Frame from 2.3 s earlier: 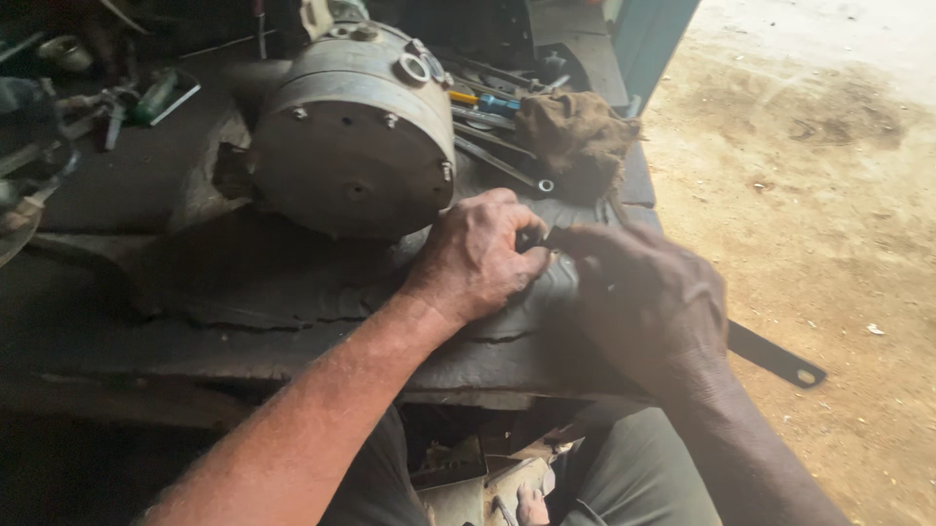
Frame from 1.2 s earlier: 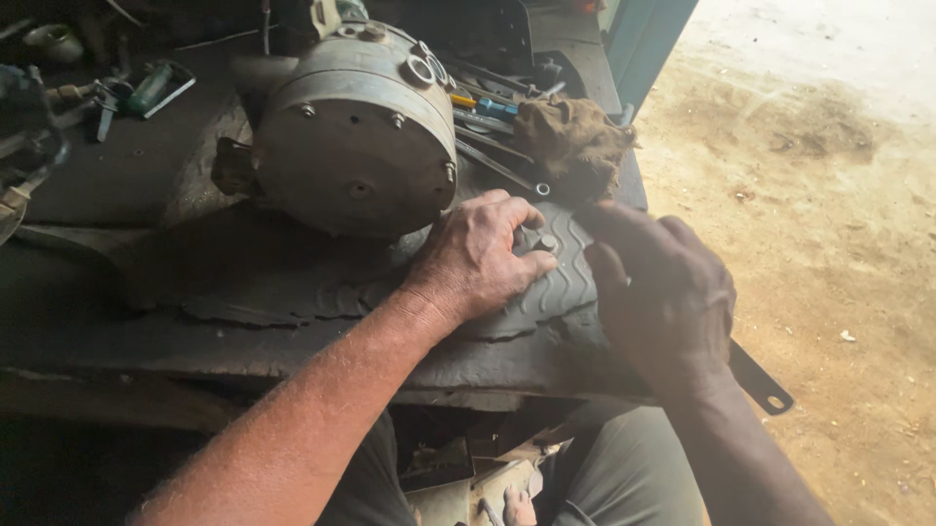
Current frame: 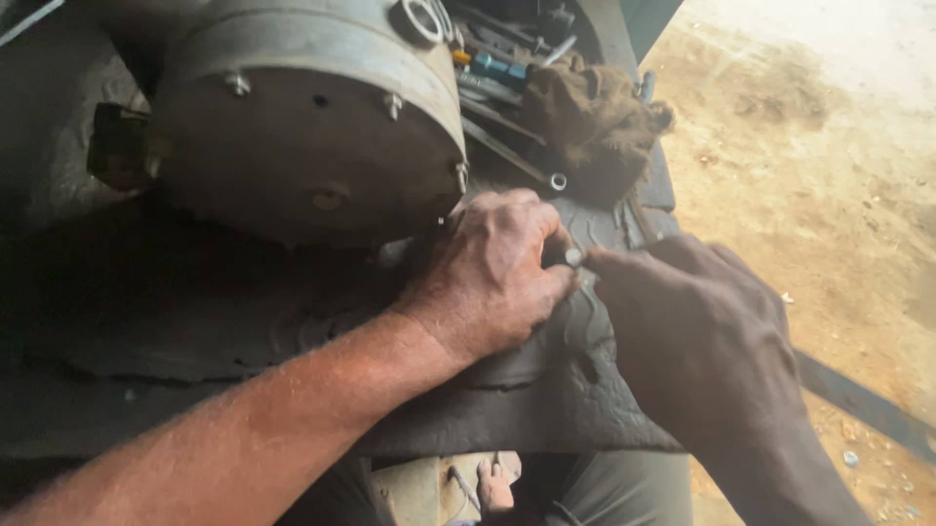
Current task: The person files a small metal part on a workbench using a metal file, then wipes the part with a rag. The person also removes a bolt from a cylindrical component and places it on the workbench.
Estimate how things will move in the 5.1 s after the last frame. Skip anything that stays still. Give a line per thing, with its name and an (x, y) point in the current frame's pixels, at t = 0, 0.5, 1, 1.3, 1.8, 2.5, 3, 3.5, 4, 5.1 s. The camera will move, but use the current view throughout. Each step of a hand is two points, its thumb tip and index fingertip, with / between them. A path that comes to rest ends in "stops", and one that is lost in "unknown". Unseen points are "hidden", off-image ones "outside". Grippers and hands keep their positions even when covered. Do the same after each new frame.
flat metal file blade with red marking: (834, 387) (851, 402) (852, 408) (848, 393) (836, 416) (817, 385) (583, 327) (548, 327) (512, 327) (512, 327)
small metal bolt-like part: (570, 256) (571, 258) (575, 259) (565, 256) (565, 255) (567, 261) (643, 219) (584, 123) hidden hidden
brown rag: (594, 129) (594, 129) (594, 129) (594, 129) (594, 129) (594, 129) (594, 129) (630, 87) (585, 98) (565, 101)
left hand: (573, 272)/(551, 250) (578, 274)/(549, 254) (577, 273)/(552, 255) (572, 273)/(552, 251) (567, 280)/(559, 249) (585, 285)/(567, 248) (653, 257)/(643, 205) (588, 132)/(622, 133) (558, 126)/(579, 91) (570, 127)/(599, 130)
right hand: (615, 284)/(581, 259) (613, 296)/(576, 261) (601, 285)/(576, 257) (604, 289)/(569, 262) (627, 281)/(619, 251) (610, 265)/(603, 234) (576, 292)/(579, 248) (670, 107)/(655, 101) (590, 153)/(605, 143) (606, 118)/(612, 105)

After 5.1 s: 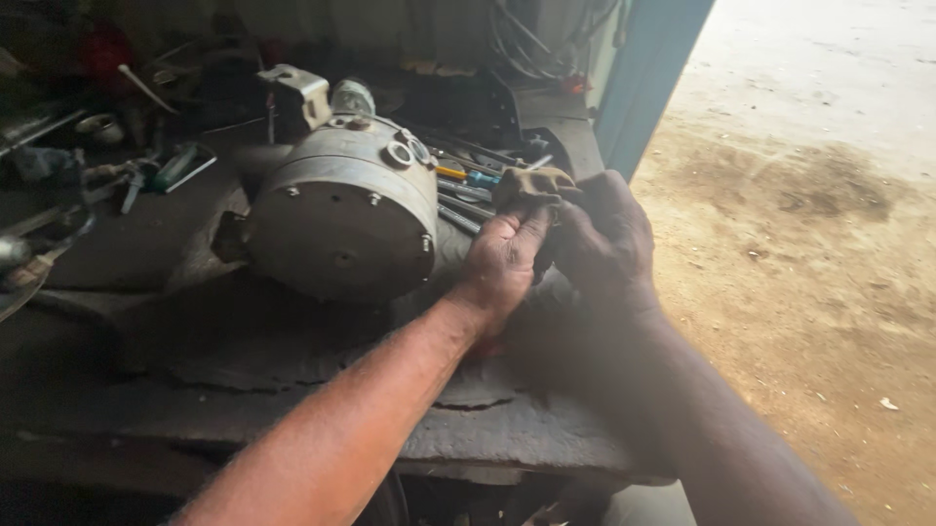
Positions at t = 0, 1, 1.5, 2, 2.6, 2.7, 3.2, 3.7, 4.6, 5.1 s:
brown rag: (537, 196) (536, 179) (538, 188) (536, 203) (540, 220) (539, 221) (557, 235) (527, 220) (550, 247) (556, 240)
left hand: (545, 212)/(570, 214) (519, 190)/(541, 185) (518, 186)/(540, 196) (516, 188)/(537, 204) (532, 196)/(543, 209) (538, 202)/(544, 213) (560, 225)/(558, 211) (528, 228)/(547, 203) (513, 193)/(544, 206) (560, 259)/(550, 216)
right hand: (566, 204)/(572, 196) (526, 222)/(529, 202) (525, 217)/(541, 207) (527, 220)/(536, 203) (546, 208)/(560, 209) (545, 203)/(559, 199) (584, 206)/(583, 202) (536, 226)/(535, 209) (546, 224)/(555, 190) (571, 208)/(573, 191)

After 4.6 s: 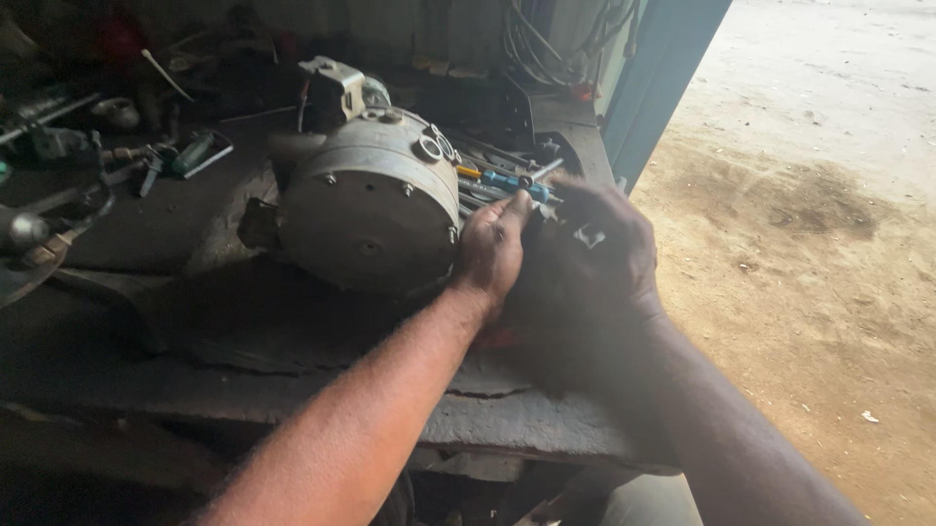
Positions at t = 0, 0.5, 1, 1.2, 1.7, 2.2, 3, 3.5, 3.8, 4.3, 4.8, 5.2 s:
small metal bolt-like part: (525, 186) hidden hidden hidden (440, 141) (433, 149) hidden hidden hidden hidden hidden hidden
brown rag: (550, 248) (557, 241) (557, 250) (571, 266) (588, 290) (591, 284) (591, 304) (582, 304) (579, 309) (565, 310) (574, 304) (579, 299)
left hand: (519, 194)/(547, 207) (565, 258)/(555, 217) (534, 232)/(540, 211) (564, 243)/(555, 231) (574, 236)/(556, 252) (574, 240)/(567, 242) (576, 235)/(570, 238) (573, 246)/(569, 245) (573, 247)/(569, 246) (573, 246)/(568, 246) (571, 249)/(564, 251) (567, 251)/(561, 253)
right hand: (554, 223)/(562, 191) (576, 208)/(578, 193) (579, 209)/(576, 198) (566, 191)/(555, 159) (460, 152)/(445, 124) (453, 161)/(434, 135) (446, 168)/(437, 138) (440, 157)/(447, 144) (432, 159)/(471, 155) (423, 147)/(479, 163) (433, 160)/(450, 152) (443, 165)/(431, 135)

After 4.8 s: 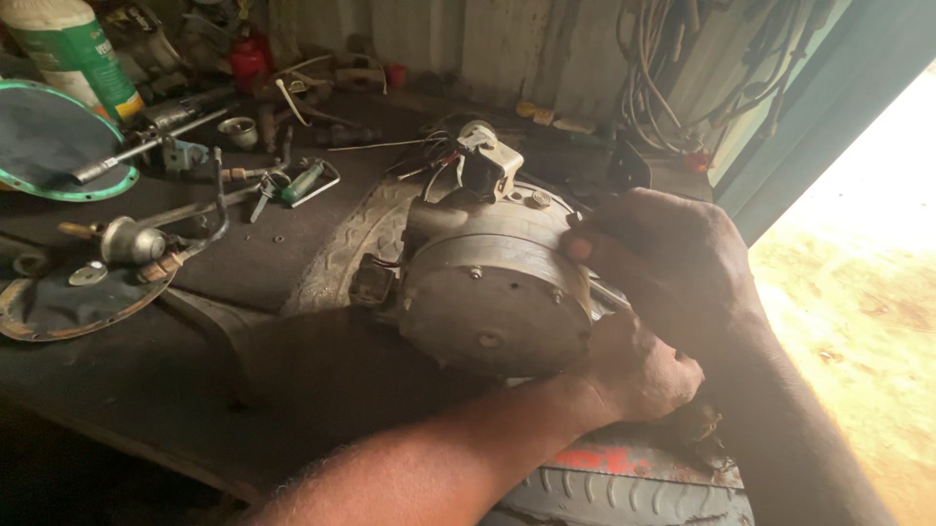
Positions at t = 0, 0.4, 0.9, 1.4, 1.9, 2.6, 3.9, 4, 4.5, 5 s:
left hand: (699, 357)/(686, 353) (693, 358)/(680, 354) (696, 357)/(684, 353) (697, 359)/(685, 356) (687, 359)/(674, 357) (682, 365)/(671, 366) (694, 351)/(674, 361) (695, 350)/(672, 360) (702, 351)/(689, 353) (682, 360)/(667, 364)
right hand: (576, 244)/(589, 232) (590, 257)/(578, 215) (564, 223)/(619, 255) (558, 235)/(602, 239) (591, 249)/(583, 209) (593, 245)/(587, 216) (584, 227)/(603, 217) (586, 232)/(595, 216) (590, 254)/(584, 206) (610, 238)/(607, 205)

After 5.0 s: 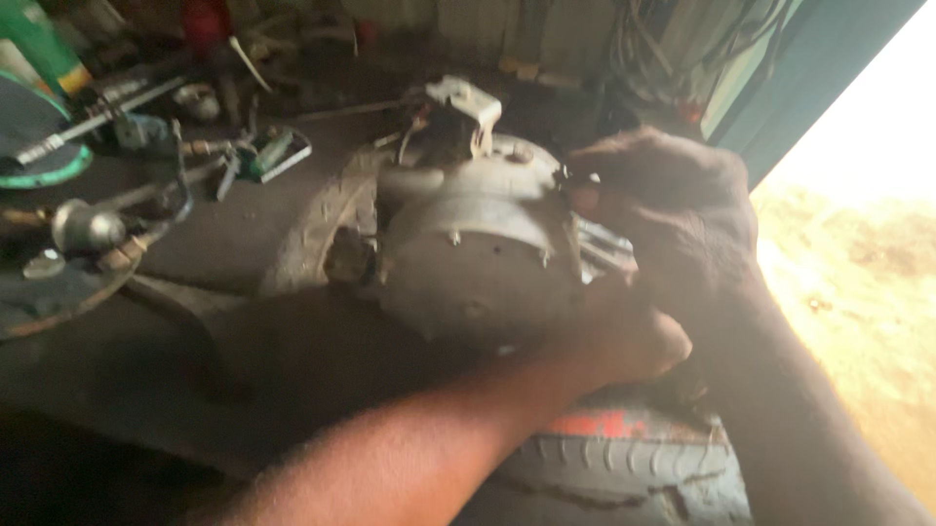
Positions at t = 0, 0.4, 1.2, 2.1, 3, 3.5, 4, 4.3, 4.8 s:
brown rag: (682, 387) (681, 381) (684, 392) (686, 392) (677, 383) (662, 364) stops
left hand: (669, 326)/(654, 331) (671, 332)/(658, 336) (676, 334)/(665, 338) (677, 330)/(668, 333) (666, 338)/(657, 337) (637, 481)/(660, 445) (475, 83)/(498, 92) (474, 110)/(502, 113) (475, 100)/(503, 104)
right hand: (588, 201)/(584, 166) (604, 200)/(598, 166) (575, 213)/(563, 188) (569, 213)/(564, 182) (574, 214)/(567, 180) (581, 220)/(578, 164) (571, 225)/(559, 191) (578, 220)/(562, 181) (579, 215)/(564, 186)

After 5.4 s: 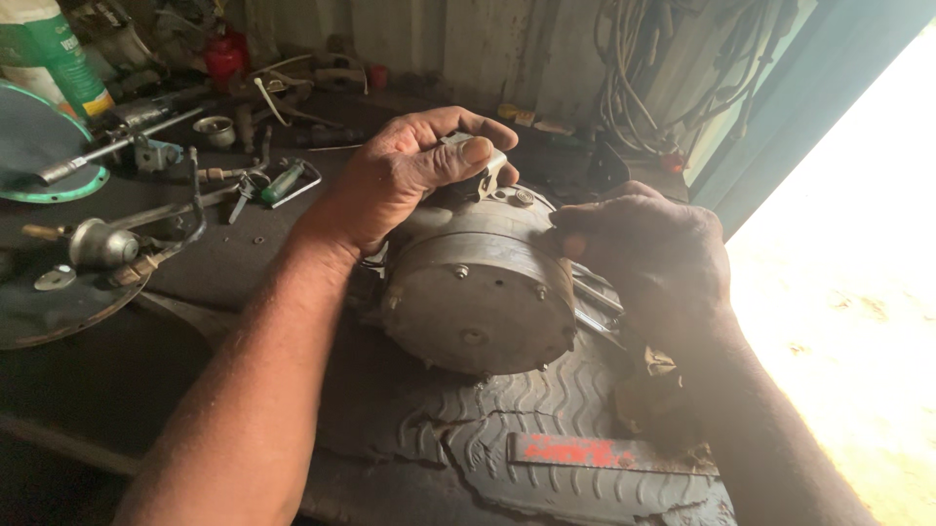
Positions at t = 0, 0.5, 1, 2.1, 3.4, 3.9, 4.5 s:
right hand: (566, 244)/(560, 215) (552, 228)/(574, 225) (589, 250)/(568, 215) (582, 241)/(572, 218) (566, 218)/(586, 252) (633, 195)/(629, 219) (568, 239)/(568, 222)

